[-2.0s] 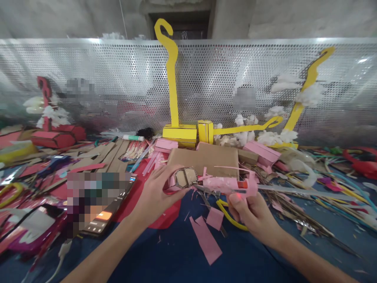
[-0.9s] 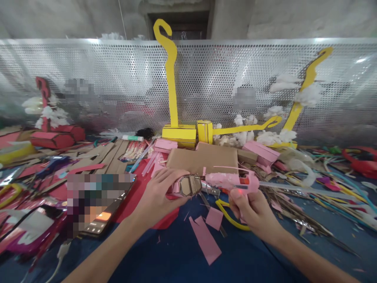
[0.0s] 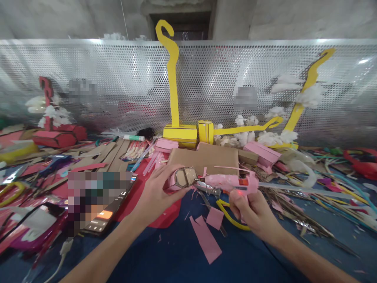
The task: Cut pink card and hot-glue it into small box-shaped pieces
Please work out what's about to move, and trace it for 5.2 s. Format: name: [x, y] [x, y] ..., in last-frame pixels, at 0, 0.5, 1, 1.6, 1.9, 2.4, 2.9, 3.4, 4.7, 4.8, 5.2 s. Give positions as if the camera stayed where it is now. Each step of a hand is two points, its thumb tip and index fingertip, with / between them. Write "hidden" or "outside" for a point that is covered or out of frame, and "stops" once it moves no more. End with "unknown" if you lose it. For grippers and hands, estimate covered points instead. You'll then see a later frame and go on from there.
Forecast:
pink-covered hexagonal cardboard box: [183, 178] [185, 183] [184, 180] [171, 170] [173, 173] [173, 173] [173, 173] [173, 172] [192, 193] stops
pink hot glue gun: [237, 184] [237, 183] [238, 182] [275, 176] [376, 206] [358, 211] [359, 214] [360, 217] stops
small pink card square: [215, 219] [215, 219] [215, 219] [215, 219] [215, 219] [215, 219] [215, 219] [215, 219] [207, 190] stops
left hand: [188, 187]/[184, 169] [190, 191]/[188, 171] [188, 189]/[185, 170] [180, 174]/[172, 160] [181, 177]/[173, 162] [181, 178]/[173, 162] [181, 177]/[173, 163] [181, 176]/[173, 162] [197, 202]/[198, 179] stops
right hand: [230, 191]/[243, 219] [230, 189]/[243, 219] [231, 189]/[242, 218] [272, 183]/[283, 213] [367, 209]/[361, 229] [343, 211]/[350, 230] unknown

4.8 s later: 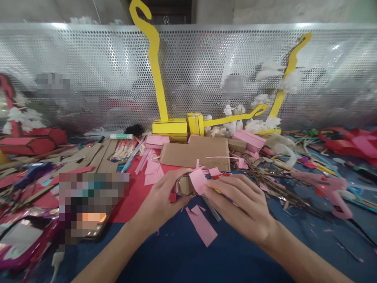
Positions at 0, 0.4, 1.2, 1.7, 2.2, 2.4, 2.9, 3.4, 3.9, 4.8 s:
pink-covered hexagonal cardboard box: [184, 186] [187, 186] [190, 192] [184, 208] [184, 221] [184, 221] [181, 216] [176, 185] [184, 189] [185, 188]
small pink card square: [199, 181] [201, 180] [207, 174] [199, 215] [198, 227] [198, 228] [192, 220] [194, 177] [200, 182] [199, 180]
left hand: [191, 194]/[190, 171] [190, 194]/[191, 173] [190, 203]/[192, 178] [182, 233]/[198, 202] [175, 246]/[203, 218] [181, 248]/[203, 219] [179, 239]/[193, 204] [186, 194]/[185, 171] [183, 197]/[191, 176] [182, 197]/[191, 175]
right hand: [214, 197]/[205, 196] [216, 190]/[207, 190] [224, 178]/[223, 177] [216, 208]/[212, 212] [215, 213]/[211, 221] [214, 210]/[209, 217] [209, 204]/[203, 207] [211, 194]/[208, 189] [207, 195]/[202, 198] [210, 190]/[205, 196]

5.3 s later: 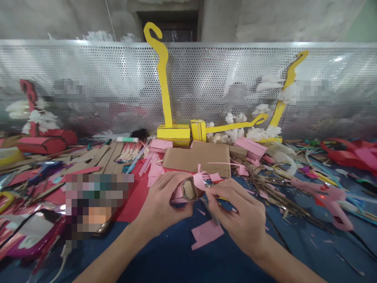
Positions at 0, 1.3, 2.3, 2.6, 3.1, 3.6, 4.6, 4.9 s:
pink-covered hexagonal cardboard box: [186, 190] [185, 189] [194, 202] [194, 203] [194, 203] [194, 203] [188, 201] [182, 208]
small pink card square: [200, 182] [199, 184] [201, 181] [200, 181] [199, 181] [199, 181] [192, 176] [193, 182]
left hand: [184, 199]/[192, 178] [184, 198]/[191, 177] [193, 203]/[205, 191] [192, 204]/[205, 193] [192, 206]/[203, 194] [191, 206]/[203, 193] [192, 194]/[190, 173] [192, 198]/[194, 180]
right hand: [212, 192]/[207, 197] [206, 199]/[201, 202] [210, 191]/[206, 193] [210, 191]/[208, 194] [209, 192]/[210, 198] [209, 190]/[210, 197] [213, 196]/[207, 174] [205, 219]/[195, 185]

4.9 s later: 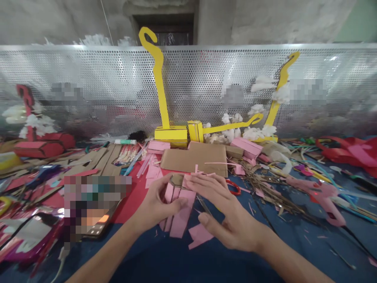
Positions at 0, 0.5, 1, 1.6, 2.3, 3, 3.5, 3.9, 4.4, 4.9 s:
pink-covered hexagonal cardboard box: [178, 208] [174, 208] [175, 203] [176, 186] [177, 199] [175, 189] [175, 189] [177, 190] [187, 205] [187, 207]
small pink card square: [188, 182] [187, 184] [190, 184] [185, 173] [187, 177] [188, 180] [189, 181] [190, 183] [201, 199] [202, 202]
long metal cutter blade: [204, 207] [204, 207] [204, 207] [198, 196] [219, 156] [213, 187] [204, 192] [216, 183] [227, 244] [235, 255]
left hand: [187, 198]/[189, 180] [184, 198]/[188, 185] [184, 196]/[187, 182] [184, 187]/[178, 170] [188, 191]/[186, 180] [189, 195]/[186, 184] [188, 195]/[184, 190] [190, 197]/[187, 184] [193, 214]/[193, 189] [192, 219]/[194, 191]
right hand: [200, 217]/[190, 184] [198, 227]/[188, 183] [201, 211]/[199, 169] [209, 200]/[207, 202] [224, 173]/[220, 164] [225, 194]/[212, 181] [223, 195]/[209, 189] [225, 189]/[217, 183] [216, 208]/[210, 203] [217, 213]/[212, 219]

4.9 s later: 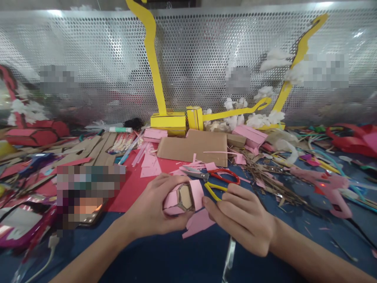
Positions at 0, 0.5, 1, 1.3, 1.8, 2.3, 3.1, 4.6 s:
pink-covered hexagonal cardboard box: [181, 199] [179, 197] [172, 182] [170, 198] [174, 209] [173, 209] [178, 213] [179, 185]
small pink card square: [197, 193] [195, 192] [187, 174] [184, 169] [191, 178] [191, 178] [197, 187] [191, 179]
long metal cutter blade: [229, 255] [226, 253] [221, 183] [213, 183] [230, 219] [223, 223] [223, 221] [202, 187]
left hand: [186, 210]/[188, 182] [185, 208]/[187, 180] [186, 187]/[183, 175] [181, 180]/[178, 175] [189, 187]/[191, 178] [190, 186]/[192, 179] [193, 198]/[193, 187] [185, 194]/[186, 169]
right hand: [212, 207]/[206, 211] [214, 204]/[202, 202] [214, 181]/[210, 182] [208, 181]/[207, 189] [208, 199]/[194, 179] [203, 205]/[191, 177] [203, 208]/[190, 179] [212, 188]/[218, 200]

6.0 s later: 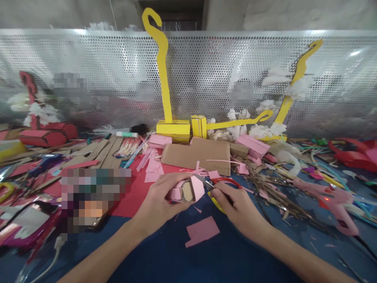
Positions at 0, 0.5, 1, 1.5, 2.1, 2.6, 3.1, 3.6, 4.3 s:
pink-covered hexagonal cardboard box: [185, 192] [181, 186] [179, 187] [177, 183] [167, 177] [171, 181] [170, 187] [167, 189] [171, 192]
small pink card square: [198, 187] [193, 180] [193, 181] [191, 177] [172, 153] [178, 157] hidden hidden hidden
scissors with red and yellow handles: [216, 187] [216, 187] [216, 187] [216, 187] [216, 187] [219, 181] [221, 173] [221, 175] [218, 180]
long metal cutter blade: [206, 183] [203, 186] [204, 185] [203, 192] [205, 219] stops
left hand: [192, 200]/[191, 178] [191, 194]/[187, 177] [192, 195]/[188, 179] [191, 192]/[188, 175] [175, 170]/[170, 165] [181, 176]/[176, 166] [173, 172]/[166, 156] [177, 185]/[163, 162] [181, 178]/[177, 166]
right hand: [214, 191]/[219, 204] [215, 195]/[212, 199] [215, 193]/[213, 200] [216, 199]/[210, 199] [225, 195]/[217, 186] [231, 186]/[222, 179] [223, 181]/[228, 166] [222, 182]/[226, 167] [222, 190]/[221, 170]

